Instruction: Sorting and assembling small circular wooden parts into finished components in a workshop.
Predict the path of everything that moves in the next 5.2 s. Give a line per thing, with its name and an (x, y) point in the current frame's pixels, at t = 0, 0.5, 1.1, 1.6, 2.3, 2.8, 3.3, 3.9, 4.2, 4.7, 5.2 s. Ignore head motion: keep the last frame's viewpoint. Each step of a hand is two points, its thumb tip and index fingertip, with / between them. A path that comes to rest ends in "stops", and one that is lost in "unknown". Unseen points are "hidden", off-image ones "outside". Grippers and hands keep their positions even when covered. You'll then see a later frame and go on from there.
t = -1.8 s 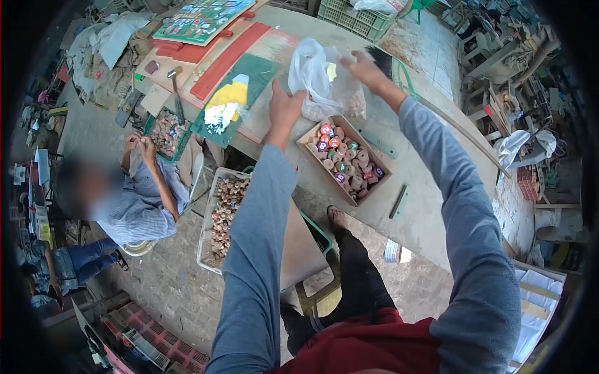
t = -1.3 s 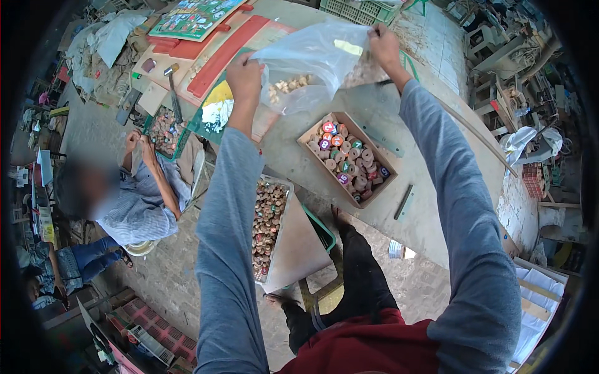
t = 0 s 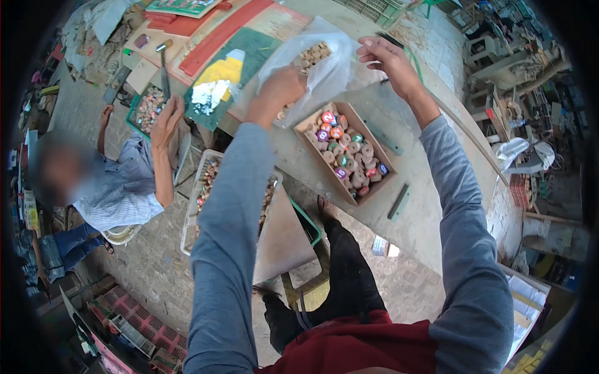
open wooden box: (344, 152) (350, 148) (392, 155) (393, 147) (400, 133) (390, 123) (394, 122) (386, 122) (398, 123) (439, 128) (451, 147)
batch of numbered wooden discs: (344, 151) (353, 147) (392, 154) (389, 147) (376, 143) (359, 143) (368, 175) (359, 147) (363, 137) (373, 142) (373, 142)
left hand: (305, 79)/(299, 73) (352, 190)/(322, 159) (322, 172)/(323, 152) (351, 146)/(340, 122) (382, 137)/(359, 112) (366, 128)/(338, 113) (347, 209)/(323, 187) (370, 147)/(337, 126) (367, 143)/(341, 122) (361, 143)/(336, 122) (354, 145)/(337, 124)
right hand: (371, 49)/(359, 48) (382, 134)/(366, 137) (424, 154)/(415, 140) (411, 137)/(411, 119) (396, 137)/(411, 110) (382, 133)/(396, 107) (385, 134)/(397, 109) (387, 138)/(394, 119) (399, 141)/(409, 121) (444, 136)/(462, 116) (469, 153)/(462, 145)

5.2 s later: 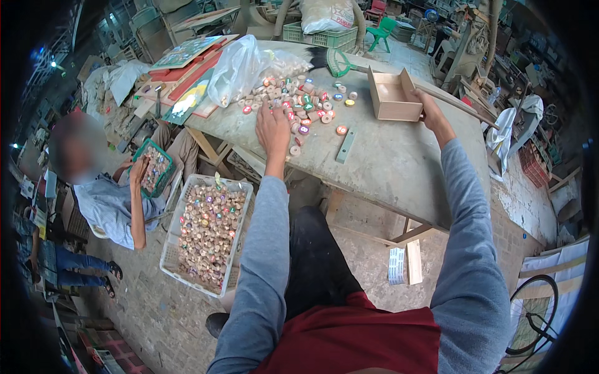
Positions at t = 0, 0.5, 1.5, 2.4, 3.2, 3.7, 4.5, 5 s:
small wooden disc with hole: hidden hidden (295, 113) (267, 265) (295, 282) (245, 278) (476, 198) (475, 197)
left hand: (277, 105)/(264, 99) (270, 114)/(263, 107) (289, 112)/(291, 113) (259, 269)/(257, 250) (288, 288)/(289, 271) (241, 279)/(243, 269) (479, 201)/(477, 191) (480, 200)/(476, 187)
right hand: (413, 89)/(409, 94) (310, 192)/(307, 188) (311, 235)/(305, 228) (285, 271)/(275, 266) (309, 275)/(306, 270) (365, 309)/(368, 310) (388, 287)/(388, 291) (390, 281)/(389, 282)

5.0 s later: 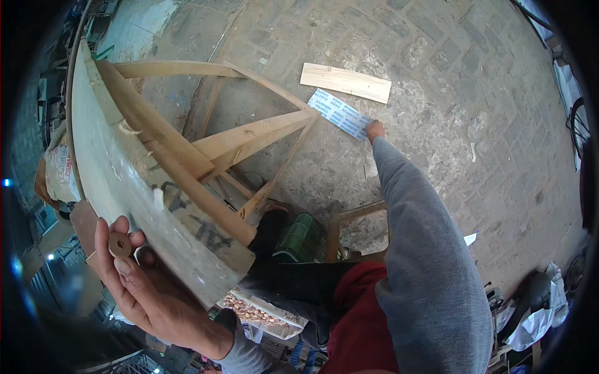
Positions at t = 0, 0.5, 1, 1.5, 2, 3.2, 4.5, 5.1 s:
maroon sandpaper sheet with printed back: (341, 115) (387, 59) hidden (43, 249) (148, 307) (148, 308) (151, 303) (153, 300)
small wooden disc with hole: (119, 245) (199, 317) (246, 343) (221, 346) (203, 337) (167, 292) (144, 269) (166, 278)
left hand: (114, 261)/(103, 224) (121, 262)/(98, 234) (243, 341)/(230, 337) (219, 347)/(208, 340) (202, 341)/(195, 330) (198, 312)/(183, 309) (203, 311)/(184, 309) (205, 314)/(185, 309)
right hand: (368, 124)/(370, 122) (398, 96)/(397, 99) unknown

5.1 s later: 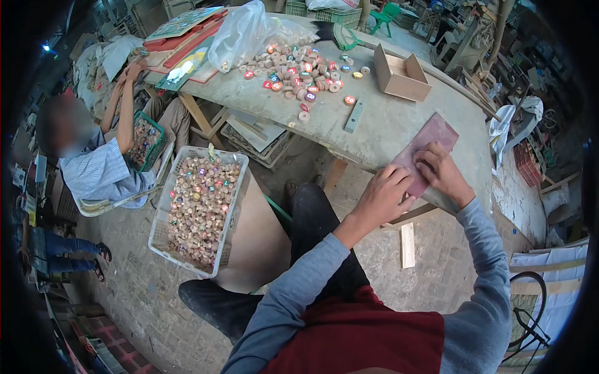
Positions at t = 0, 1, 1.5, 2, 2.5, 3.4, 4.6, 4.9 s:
small wooden disc with hole: (417, 164) (422, 155) (420, 153) (434, 149) (449, 146) (443, 144) hidden hidden
small wooden disc with hole: hidden hidden hidden (277, 117) (303, 212) (372, 194) (245, 259) (244, 259)
left hand: (414, 199)/(413, 179) (375, 158)/(374, 146) (293, 104)/(283, 95) (281, 121)/(275, 115) (303, 218)/(298, 200) (367, 206)/(368, 184) (239, 260)/(242, 255) (240, 262)/(240, 256)
right hand: (426, 163)/(425, 157) (424, 161)/(423, 155) (424, 158)/(424, 150) (432, 154)/(431, 150) (457, 147)/(444, 140) (444, 147)/(445, 137) (184, 67)/(183, 65) (186, 63)/(182, 63)

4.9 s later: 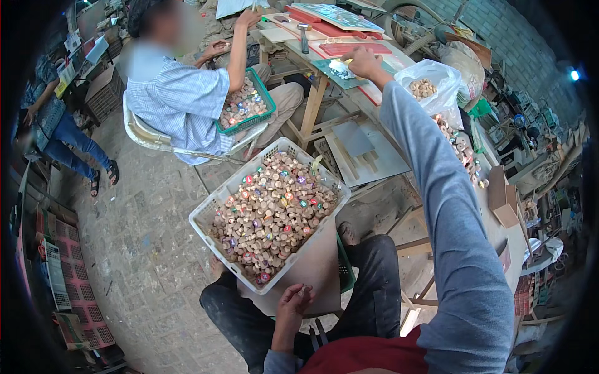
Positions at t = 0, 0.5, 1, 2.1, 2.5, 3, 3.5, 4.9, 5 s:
small wooden disc with hole: (305, 291) (300, 287) (296, 291) (340, 343) (342, 346) (339, 340) (340, 336) stops
left hand: (300, 293)/(301, 287) (296, 290)/(295, 284) (292, 292)/(292, 285) (316, 350)/(334, 327) (317, 353)/(341, 334) (318, 348)/(332, 328) (326, 347)/(329, 324) (332, 345)/(328, 328) (333, 346)/(329, 328)
right hand: (350, 64)/(342, 59) (338, 62)/(333, 58) (350, 60)/(339, 57) (376, 337)/(354, 354) (376, 332)/(354, 346) (376, 334)/(357, 342) (376, 337)/(364, 338) (373, 337)/(356, 339) (372, 338)/(355, 341)

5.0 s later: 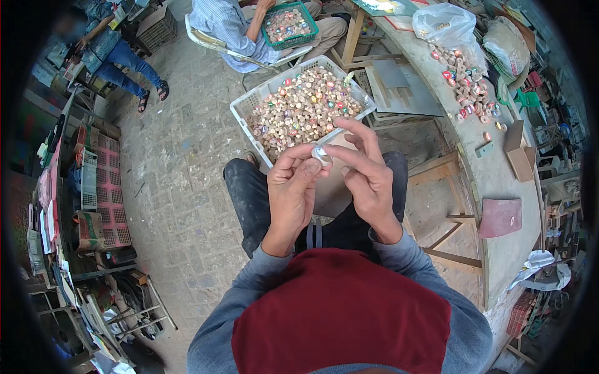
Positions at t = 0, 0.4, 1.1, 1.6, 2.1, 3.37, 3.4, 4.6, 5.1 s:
small wooden disc with hole: (320, 154) (318, 154) (319, 154) (318, 156) (320, 157) (327, 158) (326, 158) (327, 164) (276, 165)
left hand: (309, 161)/(310, 144) (309, 163)/(308, 144) (313, 166)/(310, 146) (315, 167)/(310, 148) (311, 166)/(310, 148) (326, 170)/(317, 154) (325, 171)/(316, 154) (322, 174)/(319, 157) (276, 170)/(275, 160)
right hand: (350, 173)/(326, 149) (354, 173)/(331, 156) (350, 181)/(327, 159) (352, 178)/(326, 159) (358, 175)/(336, 157) (351, 182)/(331, 159) (350, 182)/(332, 158) (360, 180)/(348, 161) (423, 149)/(449, 132)

